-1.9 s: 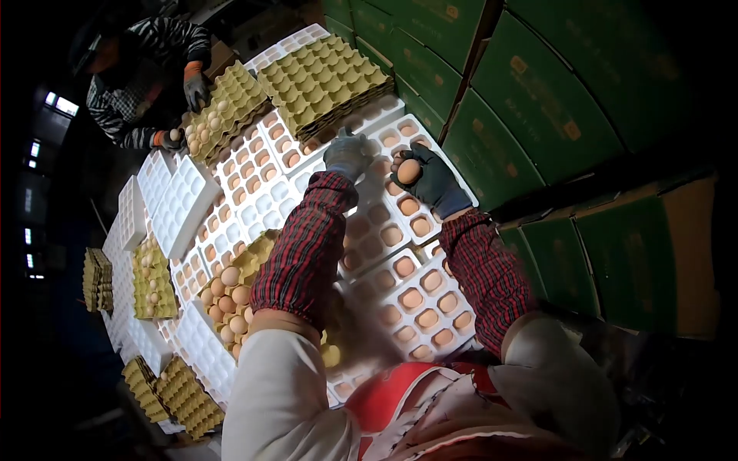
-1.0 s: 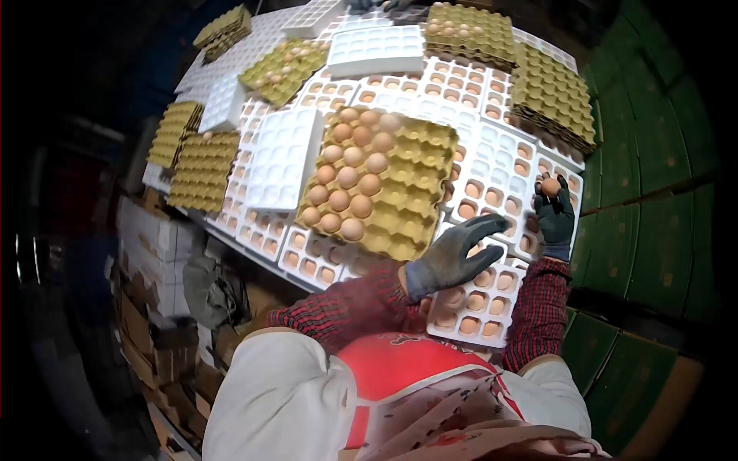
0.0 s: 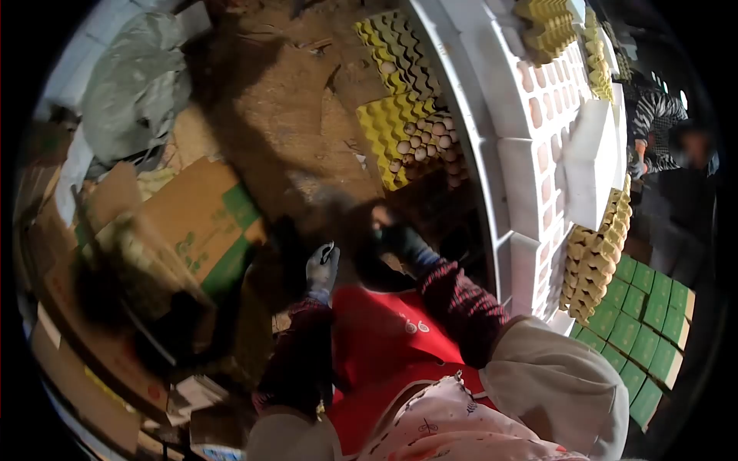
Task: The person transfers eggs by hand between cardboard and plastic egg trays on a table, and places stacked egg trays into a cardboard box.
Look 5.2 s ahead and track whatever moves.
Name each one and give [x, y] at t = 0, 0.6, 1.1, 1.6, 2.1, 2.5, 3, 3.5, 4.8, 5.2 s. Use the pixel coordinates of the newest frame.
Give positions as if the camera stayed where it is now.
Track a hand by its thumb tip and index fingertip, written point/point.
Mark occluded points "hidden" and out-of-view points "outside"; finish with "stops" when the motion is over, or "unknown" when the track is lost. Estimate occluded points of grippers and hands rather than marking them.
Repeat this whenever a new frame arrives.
left hand: [337, 249]/[332, 246] [350, 231]/[346, 222] [369, 220]/[363, 211] [346, 257]/[340, 250] [539, 291]/[534, 279] [602, 277]/[614, 266] [602, 286]/[608, 281] [628, 280]/[629, 272] [588, 268]/[588, 264] [590, 276]/[593, 269]
right hand: [387, 214]/[378, 213] [483, 142]/[479, 140] [495, 125]/[490, 125] [386, 199]/[383, 205] [556, 311]/[562, 295] [605, 303]/[610, 294] [617, 293]/[620, 281] [618, 282]/[621, 275] [584, 286]/[586, 284] [583, 287]/[587, 285]

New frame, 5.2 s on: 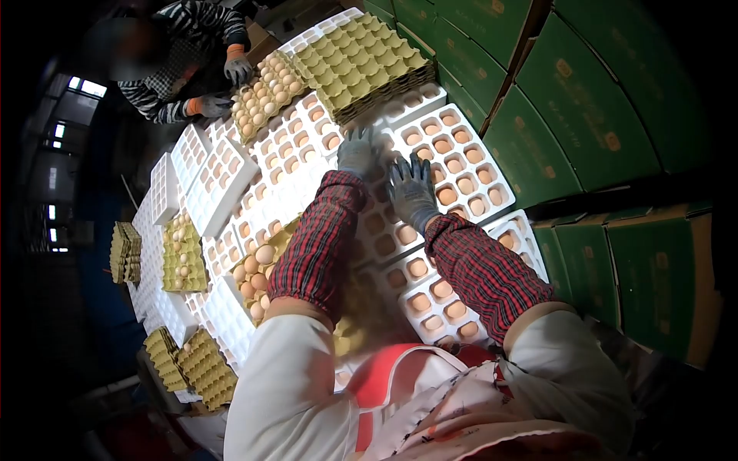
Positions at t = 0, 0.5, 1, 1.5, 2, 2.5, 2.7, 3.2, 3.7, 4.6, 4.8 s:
brown egg: [279, 319] [279, 319] [252, 319] [239, 320] [220, 255] hidden hidden hidden hidden hidden hidden
brown egg: [269, 301] [269, 301] [269, 301] [236, 300] [217, 236] [294, 197] [258, 240] stops
brown egg: [265, 254] [265, 254] [265, 254] [270, 250] [306, 211] [337, 180] [296, 216] stops
brown egg: [251, 265] [251, 265] [251, 265] [251, 265] [251, 265] [251, 265] [251, 265] [251, 265] [251, 265] [279, 192] [282, 180]
brown egg: hidden [271, 330] [271, 330] [271, 330] [271, 330] [271, 330] [271, 330] [271, 330] [271, 330] [226, 247] [264, 209]
left hand: [381, 149]/[372, 135] [262, 308]/[260, 296] [249, 326]/[246, 310] [227, 314]/[229, 292] [205, 242]/[211, 229] [298, 203]/[298, 188] [301, 213]/[302, 197] [227, 253]/[231, 243] [279, 361]/[268, 342] [217, 260]/[215, 245] [258, 220]/[256, 205]
right hand: [392, 185]/[394, 162] [324, 231]/[321, 206] [279, 301]/[268, 280] [270, 283]/[261, 272] [261, 257]/[260, 248] [317, 194]/[320, 176] [327, 179]/[331, 164] [300, 179]/[297, 163] [255, 295]/[245, 285] [271, 198]/[273, 183] [275, 188]/[281, 178]

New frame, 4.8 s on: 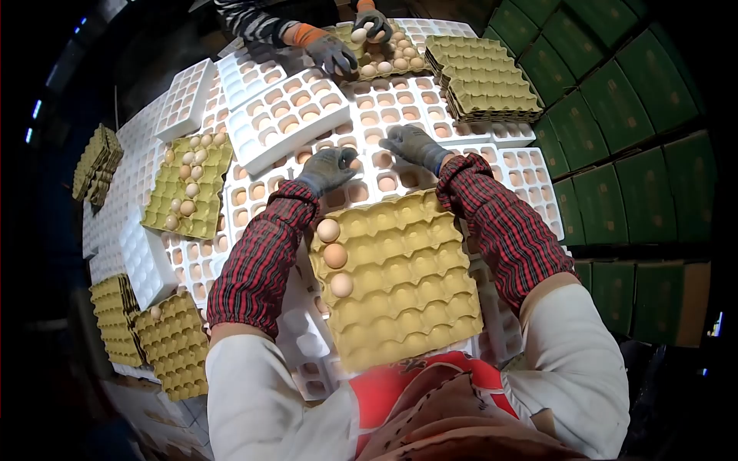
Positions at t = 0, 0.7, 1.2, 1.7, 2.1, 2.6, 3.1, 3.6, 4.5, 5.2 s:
yellow cardboard egg tray: [395, 280] [395, 280] [395, 280] [395, 280] [395, 280] [385, 268] [521, 274] [252, 340] [121, 306] [121, 306]
brown egg: [341, 284] [341, 284] [263, 308] [242, 353] [266, 358] stops
brown egg: [329, 230] [329, 230] [329, 230] [315, 225] [285, 354] stops
left hand: [355, 173]/[352, 156] [334, 269]/[330, 247] [248, 322]/[252, 302] [243, 366]/[229, 355] [270, 373]/[254, 364] [334, 367]/[315, 341] [460, 404]/[446, 359] [239, 417]/[209, 391] [104, 332]/[102, 326] [107, 335]/[104, 331]
right hand: [383, 148]/[385, 140] [401, 149]/[399, 135] [326, 272]/[329, 251] [310, 255]/[305, 231] [286, 366]/[276, 353] [439, 279]/[470, 250] [568, 298]/[566, 287] [427, 356]/[430, 320] [309, 362]/[314, 337] [308, 377]/[313, 356]

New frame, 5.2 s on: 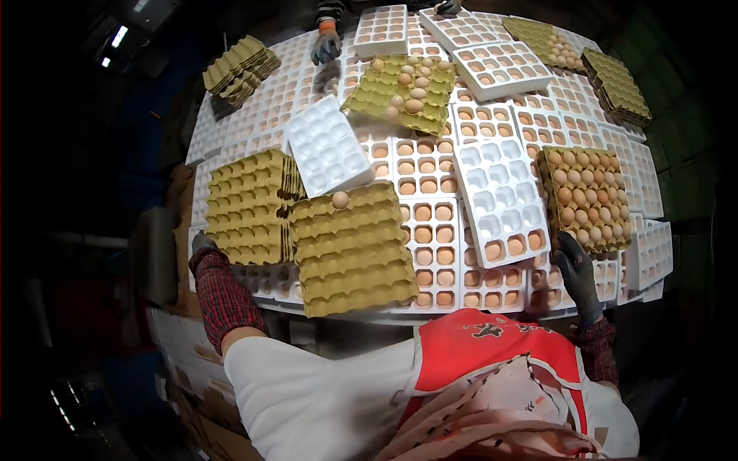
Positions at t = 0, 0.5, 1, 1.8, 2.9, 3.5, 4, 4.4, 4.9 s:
yellow cardboard egg tray: [247, 207] [254, 189] [255, 206] stops
brown egg: hidden [590, 238] [618, 223] hidden hidden hidden hidden hidden hidden
brown egg: hidden hidden hidden hidden [584, 198] [602, 181] [600, 151] hidden hidden
brown egg: hidden hidden hidden hidden [559, 177] [559, 177] [535, 170] [510, 165] [473, 149]
left hand: [212, 237]/[206, 234] [261, 187]/[246, 176] [578, 251]/[579, 231] [586, 227]/[583, 206] [509, 197]/[505, 183] [570, 206]/[571, 184] [570, 188]/[565, 173] [522, 169]/[505, 156] [477, 138]/[470, 127]
right hand: [559, 255]/[562, 236] [565, 276]/[565, 262] [614, 233]/[615, 216] [601, 215]/[598, 207] [527, 201]/[528, 182] [597, 190]/[595, 176] [599, 159]/[590, 142] [572, 157]/[569, 146] [515, 154]/[512, 143]

